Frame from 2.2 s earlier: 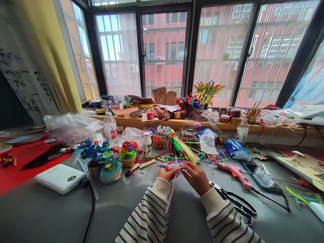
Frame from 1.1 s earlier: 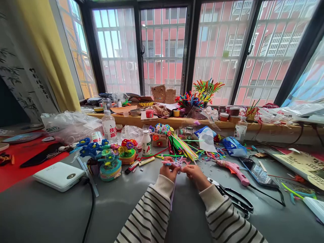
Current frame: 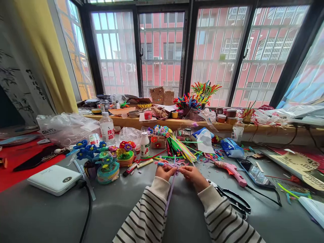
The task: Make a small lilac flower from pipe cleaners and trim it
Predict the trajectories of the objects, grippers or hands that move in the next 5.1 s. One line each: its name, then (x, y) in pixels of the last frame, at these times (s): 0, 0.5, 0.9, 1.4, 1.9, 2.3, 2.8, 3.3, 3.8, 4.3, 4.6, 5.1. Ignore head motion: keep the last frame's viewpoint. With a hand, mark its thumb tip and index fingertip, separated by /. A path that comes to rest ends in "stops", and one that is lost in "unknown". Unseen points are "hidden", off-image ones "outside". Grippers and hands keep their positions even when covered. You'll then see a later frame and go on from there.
left hand: (178, 167)/(167, 163) (173, 161)/(170, 159) (177, 166)/(172, 159) (174, 164)/(169, 158) (175, 165)/(168, 158) (174, 164)/(166, 156) (172, 163)/(165, 155) (173, 165)/(166, 157) (173, 165)/(166, 157) (174, 165)/(167, 157) (175, 164)/(168, 159) (179, 170)/(171, 162)
right hand: (180, 168)/(179, 171) (184, 164)/(182, 167) (181, 166)/(181, 167) (179, 166)/(179, 167) (179, 166)/(179, 170) (174, 170)/(175, 174) (173, 168)/(172, 173) (177, 166)/(177, 168) (176, 166)/(177, 170) (179, 164)/(178, 167) (180, 164)/(179, 164) (179, 167)/(180, 168)

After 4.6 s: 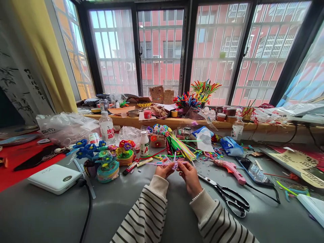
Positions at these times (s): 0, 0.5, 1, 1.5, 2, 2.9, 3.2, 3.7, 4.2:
left hand: (174, 163)/(168, 158) (178, 169)/(171, 161) (171, 161)/(165, 158) (174, 163)/(164, 157) (176, 165)/(166, 161) (178, 166)/(174, 165) (173, 162)/(168, 162) (175, 164)/(170, 165) (178, 167)/(171, 168)
right hand: (180, 163)/(178, 163) (178, 166)/(179, 167) (182, 161)/(180, 162) (176, 169)/(177, 170) (178, 166)/(179, 169) (181, 162)/(180, 167) (185, 161)/(183, 166) (178, 173)/(176, 171) (181, 166)/(180, 169)

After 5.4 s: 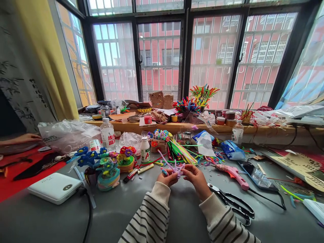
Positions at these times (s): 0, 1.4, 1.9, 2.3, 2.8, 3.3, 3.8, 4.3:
right hand: (184, 170)/(183, 168) (182, 175)/(179, 174) (182, 178)/(177, 178) (182, 175)/(178, 173) (181, 177)/(178, 171) (184, 176)/(179, 175) (181, 175)/(180, 178) (182, 173)/(180, 176)

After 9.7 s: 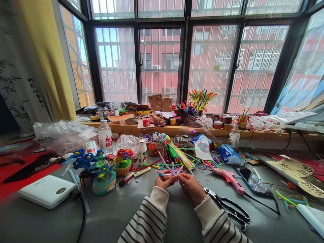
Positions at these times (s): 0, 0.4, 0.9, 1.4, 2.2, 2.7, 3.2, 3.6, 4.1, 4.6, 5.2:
left hand: (176, 176)/(171, 172) (178, 176)/(175, 177) (180, 180)/(177, 184) (181, 181)/(179, 184) (177, 177)/(176, 180) (179, 179)/(177, 181) (179, 179)/(178, 179) (179, 180)/(179, 180) (179, 178)/(177, 178) (177, 177)/(175, 177) (177, 177)/(174, 175)
right hand: (178, 174)/(176, 179) (178, 174)/(181, 178) (178, 174)/(181, 180) (182, 173)/(181, 176) (178, 178)/(179, 180) (179, 176)/(180, 180) (179, 175)/(183, 185) (182, 175)/(183, 184) (181, 175)/(184, 183) (179, 173)/(176, 178) (179, 174)/(175, 177)

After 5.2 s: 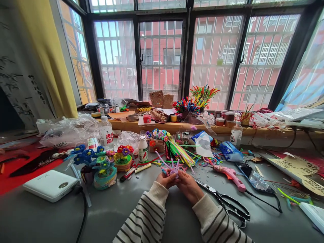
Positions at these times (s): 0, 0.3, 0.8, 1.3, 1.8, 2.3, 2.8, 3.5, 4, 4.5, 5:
right hand: (179, 171)/(175, 174) (183, 168)/(181, 169) (182, 169)/(181, 169) (182, 170)/(184, 169) (181, 170)/(183, 171) (180, 170)/(186, 166) (179, 171)/(179, 171) (181, 176)/(176, 178) (183, 168)/(180, 171) (180, 171)/(180, 174) (179, 173)/(181, 176)

